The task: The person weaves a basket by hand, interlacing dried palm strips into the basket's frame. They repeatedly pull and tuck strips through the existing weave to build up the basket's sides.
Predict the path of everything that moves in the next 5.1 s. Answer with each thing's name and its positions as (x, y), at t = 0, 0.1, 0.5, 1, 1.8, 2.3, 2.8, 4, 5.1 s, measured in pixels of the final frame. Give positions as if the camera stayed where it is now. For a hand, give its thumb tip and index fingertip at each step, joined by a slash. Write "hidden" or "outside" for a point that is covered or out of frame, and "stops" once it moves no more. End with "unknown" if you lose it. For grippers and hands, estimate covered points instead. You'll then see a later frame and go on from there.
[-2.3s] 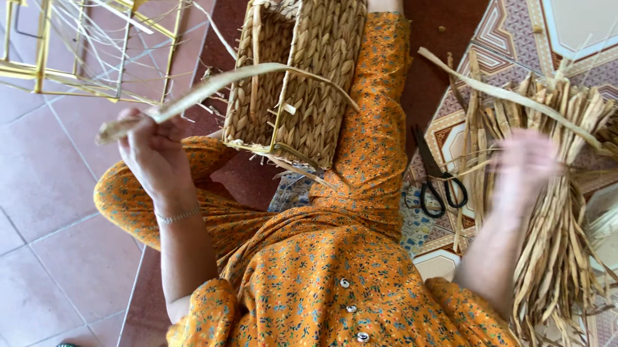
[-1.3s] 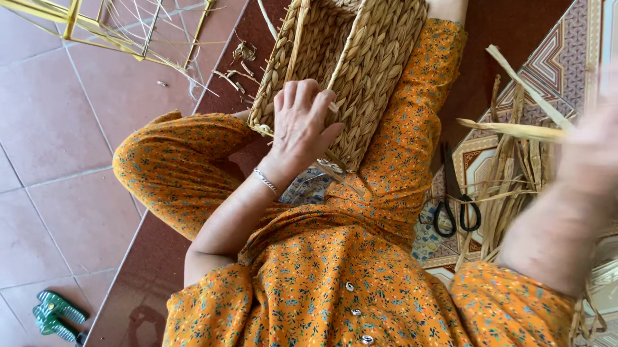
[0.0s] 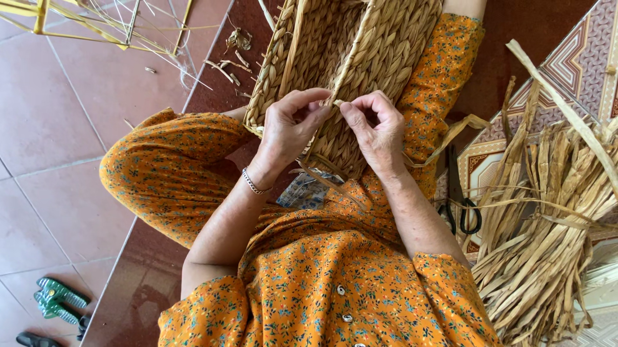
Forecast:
tan dried palm strip: (439, 143) (439, 143) (447, 131) (444, 132) (442, 129) (442, 129) (361, 116) (259, 154) (184, 96)
left hand: (328, 110)/(326, 93) (328, 106)/(327, 95) (329, 107)/(331, 94) (324, 98)/(330, 96) (310, 97)/(316, 102) (317, 108)/(316, 106) (324, 106)/(314, 97) (311, 102)/(317, 115) (42, 88)/(37, 81)
right hand: (344, 107)/(352, 111) (340, 106)/(349, 108) (342, 101)/(349, 104) (334, 100)/(344, 104) (335, 105)/(341, 105) (335, 101)/(343, 104) (354, 117)/(365, 113) (328, 105)/(324, 90) (331, 101)/(329, 81)

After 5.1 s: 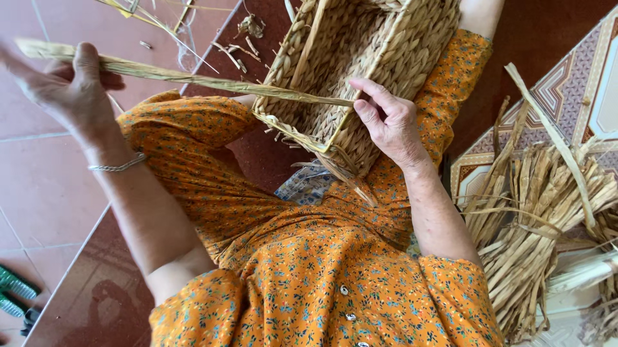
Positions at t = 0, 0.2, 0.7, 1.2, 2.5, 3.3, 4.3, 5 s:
woven rectangular basket: (355, 75) (360, 74) (360, 72) (359, 73) (358, 74) (356, 77) (372, 76) (367, 76)
tan dried palm strip: (193, 79) (192, 72) (236, 72) (248, 56) (280, 63) (401, 174) (383, 157) (288, 134)
left hand: (41, 50)/(34, 42) (39, 49)/(43, 45) (287, 72)/(306, 88) (329, 97)/(327, 89) (342, 103)/(348, 94) (339, 112)/(343, 101) (361, 108)/(352, 98) (324, 87)/(333, 101)
right hand: (353, 102)/(354, 82) (356, 107)/(356, 82) (353, 115)/(351, 85) (354, 116)/(352, 87) (363, 125)/(366, 129) (468, 248)/(475, 251) (391, 167)/(390, 177) (354, 108)/(353, 98)

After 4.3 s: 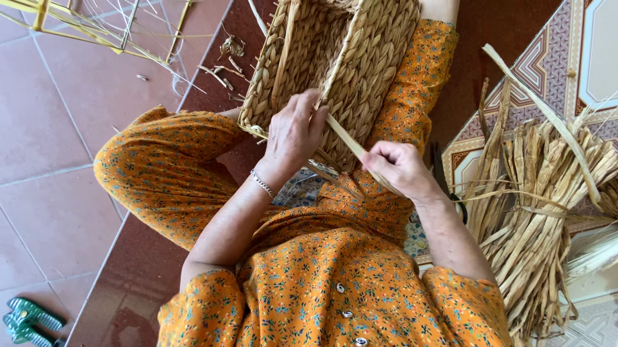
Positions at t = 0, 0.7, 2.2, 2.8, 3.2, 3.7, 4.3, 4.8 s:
tan dried palm strip: (355, 147) (261, 137) (235, 78) (241, 69) (241, 55) (250, 52) (378, 158) (374, 161)
left hand: (325, 104)/(316, 96) (288, 90)/(300, 102) (268, 98)/(277, 101) (308, 118)/(308, 106) (310, 117)/(309, 106) (310, 109)/(309, 102) (312, 123)/(315, 108) (318, 121)/(318, 111)
right hand: (364, 156)/(366, 167) (316, 103)/(316, 95) (322, 118)/(333, 114) (325, 121)/(331, 115) (325, 121)/(327, 114) (326, 117)/(332, 118) (453, 195)/(451, 201) (454, 191)/(451, 168)

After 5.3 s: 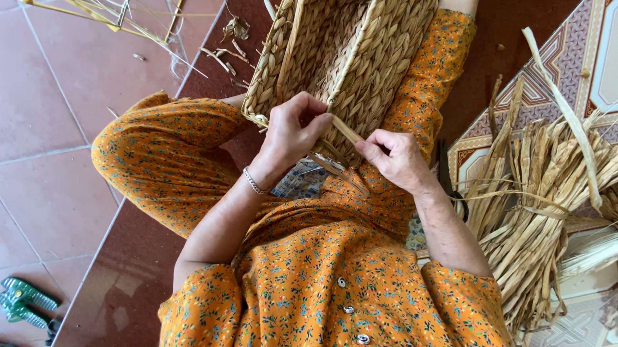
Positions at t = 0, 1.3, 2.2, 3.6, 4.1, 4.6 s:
woven rectangular basket: (340, 67) (334, 71) (332, 74) (337, 76) stops
tan dried palm strip: (350, 133) (226, 84) (229, 69) (292, 79) (304, 54) (358, 143)
left hand: (330, 118)/(323, 112) (153, 55)/(156, 50) (115, 37)/(126, 51) (313, 121)/(313, 113) (316, 116)/(320, 99) (322, 127)/(323, 106)
right hand: (359, 147)/(366, 153) (327, 105)/(322, 89) (320, 130)/(322, 125) (332, 126)/(341, 122) (329, 130)/(335, 124) (414, 162)/(416, 164)

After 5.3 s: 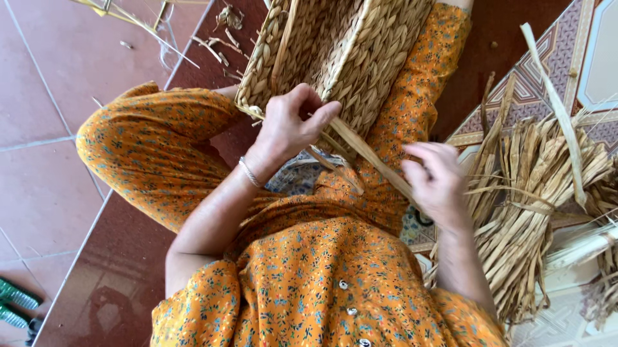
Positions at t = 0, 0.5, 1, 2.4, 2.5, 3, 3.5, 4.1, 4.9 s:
tan dried palm strip: (367, 154) (345, 144) (312, 173) (248, 87) (250, 80) (261, 79) (263, 87) (361, 159) (339, 149)
left hand: (332, 109)/(317, 106) (329, 103)/(320, 107) (314, 116)/(313, 95) (210, 78)/(225, 83) (253, 88)/(266, 93) (301, 119)/(298, 103) (307, 120)/(308, 104) (313, 129)/(312, 103) (318, 127)/(308, 129)
right hand: (408, 164)/(408, 153) (355, 161)/(364, 169) (333, 176)/(335, 179) (323, 127)/(334, 123) (324, 126)/(336, 122) (325, 127)/(334, 122) (322, 128)/(331, 126) (433, 203)/(442, 202) (341, 166)/(361, 169)

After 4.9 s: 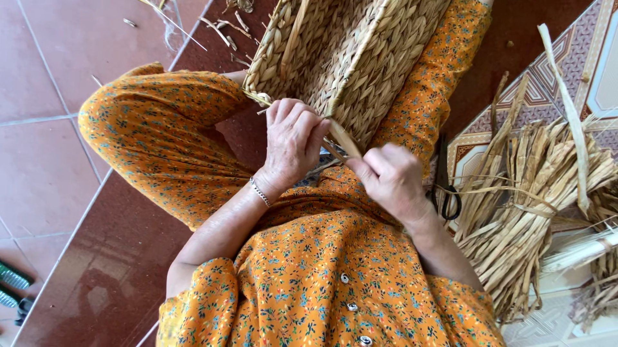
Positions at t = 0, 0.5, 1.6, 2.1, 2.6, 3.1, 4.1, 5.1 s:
woven rectangular basket: (346, 58) (347, 57) (344, 58) (348, 60) (351, 64) (383, 57) (370, 55) (367, 48)
tan dried palm strip: (348, 145) (347, 157) (253, 90) (268, 77) (336, 76) (393, 27) outside outside
left hand: (330, 120)/(320, 122) (329, 137)/(323, 117) (208, 41)/(168, 8) (229, 58)/(224, 51) (313, 113)/(315, 110) (363, 88)/(369, 93) (442, 30)/(435, 16) (436, 56)/(446, 36)
right hand: (349, 163)/(369, 167) (349, 194)/(355, 201) (316, 139)/(352, 111) (312, 134)/(362, 96) (378, 110)/(412, 57) (460, 73)/(462, 33) (442, 80)/(461, 46) (438, 79)/(455, 75)

